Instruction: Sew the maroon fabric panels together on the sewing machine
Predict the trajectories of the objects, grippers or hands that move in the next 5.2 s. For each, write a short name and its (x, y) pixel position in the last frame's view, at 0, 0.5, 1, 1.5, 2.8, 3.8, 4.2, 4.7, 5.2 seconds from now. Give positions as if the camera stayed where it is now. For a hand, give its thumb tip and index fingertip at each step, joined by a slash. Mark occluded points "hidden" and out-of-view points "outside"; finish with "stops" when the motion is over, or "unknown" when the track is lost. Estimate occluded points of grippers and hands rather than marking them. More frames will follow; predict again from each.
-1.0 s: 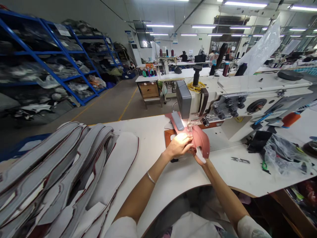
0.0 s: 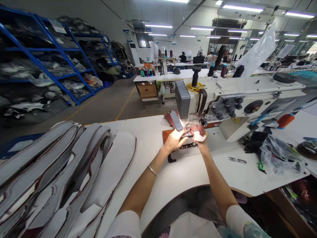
maroon fabric panel with grey lining: (195, 130) (195, 129) (199, 128) (201, 130) (168, 117) stops
maroon fabric panel with grey lining: (114, 165) (114, 165) (104, 180) (105, 178) (185, 185) (188, 167) (189, 169) stops
left hand: (187, 138)/(187, 134) (188, 137)/(187, 133) (131, 147)/(123, 143) (124, 153)/(119, 150) (186, 146)/(187, 150) (186, 133)/(181, 132) stops
right hand: (195, 132)/(195, 134) (193, 131)/(194, 132) (194, 129)/(195, 128) (195, 138)/(197, 138) (197, 144)/(192, 142) (197, 130)/(198, 129) (192, 129)/(195, 129) (191, 128)/(194, 126) (191, 128)/(194, 126)

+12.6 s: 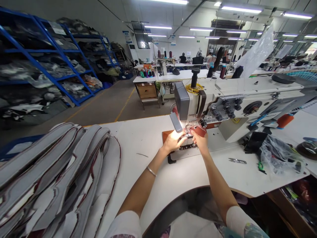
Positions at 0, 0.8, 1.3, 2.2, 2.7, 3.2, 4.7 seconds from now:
maroon fabric panel with grey lining: (109, 172) (109, 172) (89, 197) (154, 189) (167, 179) (176, 199) (187, 174)
left hand: (186, 138)/(186, 136) (187, 138)/(186, 135) (126, 149)/(121, 147) (160, 171)/(153, 166) (182, 174)/(180, 159) (173, 150)/(175, 150) (188, 134)/(182, 133)
right hand: (192, 131)/(193, 134) (192, 130)/(197, 127) (193, 129)/(197, 128) (172, 162)/(174, 154) (175, 165)/(176, 167) (189, 175)/(185, 169) (192, 130)/(195, 129)

